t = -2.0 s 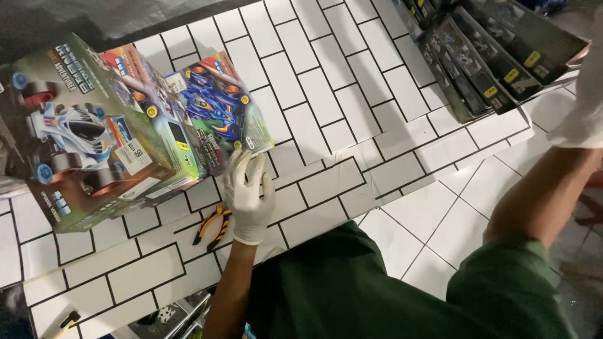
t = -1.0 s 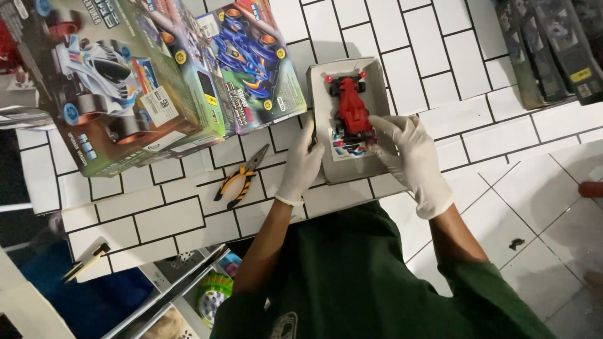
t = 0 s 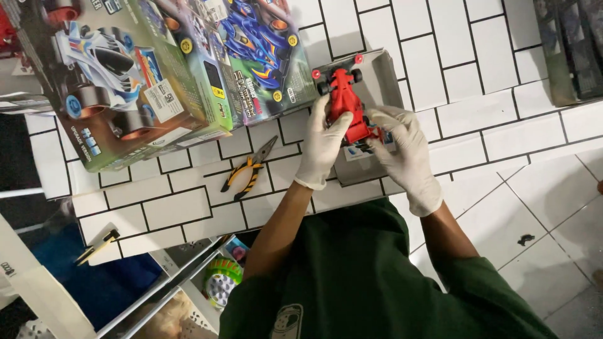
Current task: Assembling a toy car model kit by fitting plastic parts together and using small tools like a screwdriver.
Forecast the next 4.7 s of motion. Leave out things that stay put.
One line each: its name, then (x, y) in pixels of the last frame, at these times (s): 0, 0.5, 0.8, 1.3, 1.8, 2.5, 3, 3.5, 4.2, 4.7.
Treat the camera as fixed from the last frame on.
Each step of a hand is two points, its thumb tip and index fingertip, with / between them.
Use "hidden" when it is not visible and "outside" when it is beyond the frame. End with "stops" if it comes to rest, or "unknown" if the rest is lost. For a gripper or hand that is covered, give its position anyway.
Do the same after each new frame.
red toy car body shell: (345, 99) (347, 100) (345, 100) (341, 98) (345, 102) (356, 138) (353, 138) (358, 135) (363, 138) (351, 114)
black toy car chassis: (339, 87) (335, 85) (333, 85) (326, 93) (327, 94) (354, 126) (350, 128) (357, 123) (364, 122) (339, 101)
red rear wing: (357, 132) (364, 129) (363, 129) (368, 115) (369, 113) hidden hidden hidden hidden (366, 143)
left hand: (348, 113)/(335, 94) (353, 113)/(333, 88) (353, 113)/(333, 89) (357, 109)/(336, 84) (364, 110)/(338, 84) (362, 148)/(356, 115) (358, 153)/(352, 124) (360, 148)/(350, 119) (362, 151)/(350, 122) (354, 127)/(343, 96)
right hand: (366, 135)/(373, 121) (376, 129)/(377, 126) (374, 132)/(374, 114) (366, 140)/(370, 136) (362, 145)/(366, 135) (378, 96)/(377, 109) (366, 109)/(371, 102) (372, 104)/(373, 109) (373, 111)/(377, 106) (372, 116)/(380, 121)

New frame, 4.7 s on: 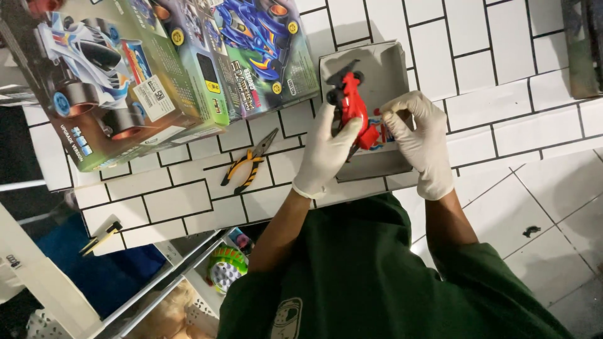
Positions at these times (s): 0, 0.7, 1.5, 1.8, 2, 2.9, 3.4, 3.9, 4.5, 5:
red toy car body shell: (354, 105) (332, 106) (326, 109) (326, 107) (333, 101) (336, 96) (344, 103) (383, 103) hidden hidden
black toy car chassis: (341, 92) (319, 89) (321, 91) (323, 92) (329, 88) (329, 86) (348, 87) (343, 101) (360, 142) (361, 147)
red rear wing: (368, 137) (365, 124) (363, 123) (362, 123) (369, 117) (375, 134) (378, 143) stops
left hand: (357, 120)/(346, 87) (352, 111)/(316, 84) (353, 114)/(322, 89) (354, 111)/(323, 90) (361, 103)/(330, 83) (359, 103)/(327, 79) (375, 114)/(352, 84) (349, 119)/(336, 100) (360, 149)/(362, 129) (357, 157)/(365, 137)
right hand: (376, 109)/(384, 113) (365, 126)/(369, 127) (359, 136)/(373, 108) (359, 125)/(359, 103) (367, 117)/(364, 97) (381, 108)/(375, 109) (354, 125)/(368, 87) (377, 123)/(412, 84) (394, 107)/(391, 97) (388, 129)/(375, 124)

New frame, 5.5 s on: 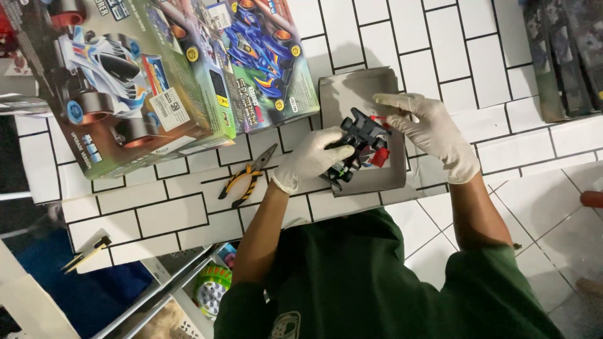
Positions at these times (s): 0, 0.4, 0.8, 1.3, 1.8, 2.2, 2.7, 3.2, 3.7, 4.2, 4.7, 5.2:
red toy car body shell: hidden (373, 133) (341, 102) stops
black toy car chassis: (356, 145) (348, 129) (347, 131) (355, 129) (347, 121) (349, 115) (350, 119) (352, 123) (364, 118) (359, 117) stops
small black toy wheel: hidden hidden hidden hidden hidden hidden hidden (394, 135) (405, 139) (387, 129) (409, 138) (396, 141)
left hand: (354, 150)/(358, 139) (351, 137)/(352, 128) (343, 136)/(348, 130) (346, 143)/(346, 129) (340, 130)/(339, 113) (363, 140)/(344, 116) (362, 143)/(349, 125) (365, 150)/(349, 129) (366, 141)/(357, 118) (373, 142)/(369, 115) (356, 150)/(361, 156) (360, 137)/(365, 135)
right hand: (382, 118)/(375, 94) (378, 117)/(373, 106) (380, 111)/(379, 104) (353, 134)/(356, 130) (370, 135)/(369, 119) (358, 140)/(368, 128) (375, 141)/(381, 132) (374, 143)/(389, 136) (396, 118)/(394, 120) (387, 115)/(387, 121) (399, 133)/(400, 135) (356, 143)/(360, 132)

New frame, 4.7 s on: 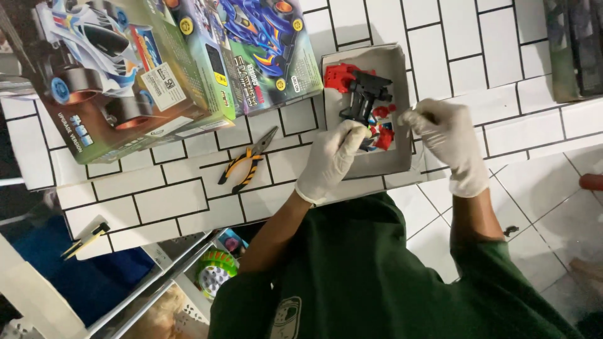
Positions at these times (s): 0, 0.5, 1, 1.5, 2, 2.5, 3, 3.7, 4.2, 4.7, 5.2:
small black toy wheel: (416, 119) (403, 122) (389, 126) (393, 129) (406, 125) (397, 125) (387, 125) (408, 124) hidden hidden hidden
left hand: (362, 131)/(366, 137) (367, 117)/(371, 115) (374, 122)/(365, 119) (381, 125)/(373, 121) (382, 125)/(388, 120) (371, 121)/(371, 99) (373, 122)/(368, 118) (379, 121)/(377, 121) (356, 121)/(348, 111) (354, 114)/(354, 109) (353, 107)/(345, 103)
right hand: (406, 113)/(407, 115) (362, 124)/(366, 112) (371, 121)/(376, 118) (381, 122)/(385, 121) (407, 122)/(394, 113) (370, 124)/(370, 118) (378, 122)/(380, 117) (415, 123)/(403, 113) (381, 130)/(381, 113) (378, 129)/(377, 116) (382, 116)/(383, 102)

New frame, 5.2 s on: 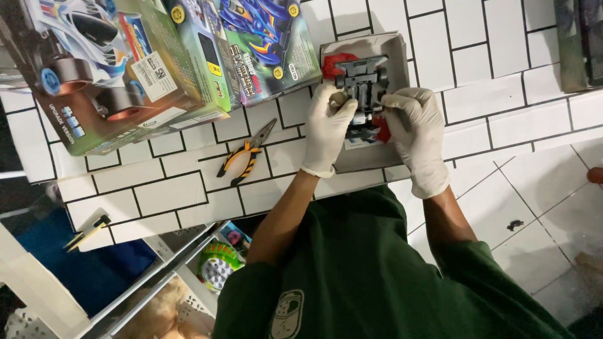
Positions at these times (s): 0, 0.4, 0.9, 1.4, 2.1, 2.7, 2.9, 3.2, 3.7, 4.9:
black toy car chassis: (363, 90) (350, 84) (350, 92) (366, 100) (369, 135) stops
yellow and black pliers: (248, 150) (248, 150) (248, 150) (248, 150) (249, 148) (352, 121) (358, 116) (356, 112) (373, 90) (403, 117)
small silver motor: (362, 119) (363, 109) (368, 111) (401, 105) (395, 102) (370, 110) (376, 105) (373, 109) (381, 106) (358, 103)
left hand: (351, 101)/(343, 97) (359, 98)/(330, 79) (362, 90)/(347, 88) (371, 97)/(352, 63) (262, 155)/(253, 130) (362, 124)/(359, 105) (376, 113)/(363, 97) (377, 117)/(369, 100) (384, 110)/(383, 94) (370, 109)/(359, 85)
right hand: (381, 110)/(382, 96) (354, 123)/(371, 93) (360, 119)/(376, 107) (399, 108)/(409, 103) (392, 106)/(406, 96) (363, 116)/(385, 99) (367, 114)/(385, 103) (368, 112)/(385, 100) (352, 120)/(358, 109) (398, 126)/(410, 129)

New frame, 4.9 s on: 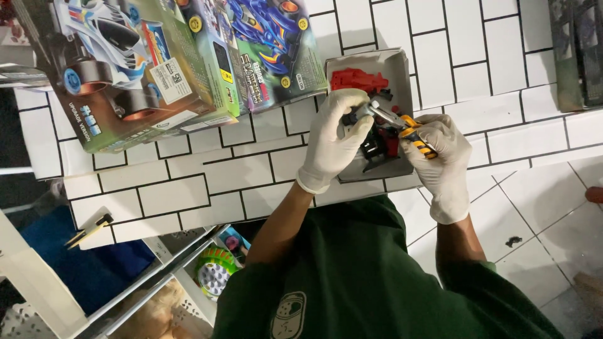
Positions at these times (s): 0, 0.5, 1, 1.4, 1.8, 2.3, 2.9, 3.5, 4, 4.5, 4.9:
black toy car chassis: (373, 137) (373, 137) (373, 137) (373, 137) (373, 137) (366, 131) (368, 122) (372, 129) stops
yellow and black pliers: (405, 127) (391, 146) (441, 122) (419, 120) (343, 144) (258, 157) stops
black toy wheel with metal axle: hidden hidden hidden hidden hidden (347, 120) (351, 113) (355, 110) (324, 124) (354, 126) (353, 125)
left hand: (374, 117)/(364, 94) (371, 102)/(376, 110) (373, 147)/(363, 150) (365, 168)/(357, 155) (339, 131)/(346, 123) (280, 149)/(274, 143) (359, 128)/(343, 97) (369, 113)/(364, 103) (328, 110)/(339, 109) (365, 119)/(361, 119) (363, 120)/(358, 117)
right hand: (401, 136)/(412, 139) (384, 148)/(395, 152) (431, 127)/(437, 135) (410, 127)/(423, 134) (346, 164)/(358, 147) (378, 117)/(372, 105) (387, 99)/(395, 94) (411, 93)/(410, 90) (394, 103)/(396, 74) (366, 118)/(369, 106) (369, 118)/(372, 111)

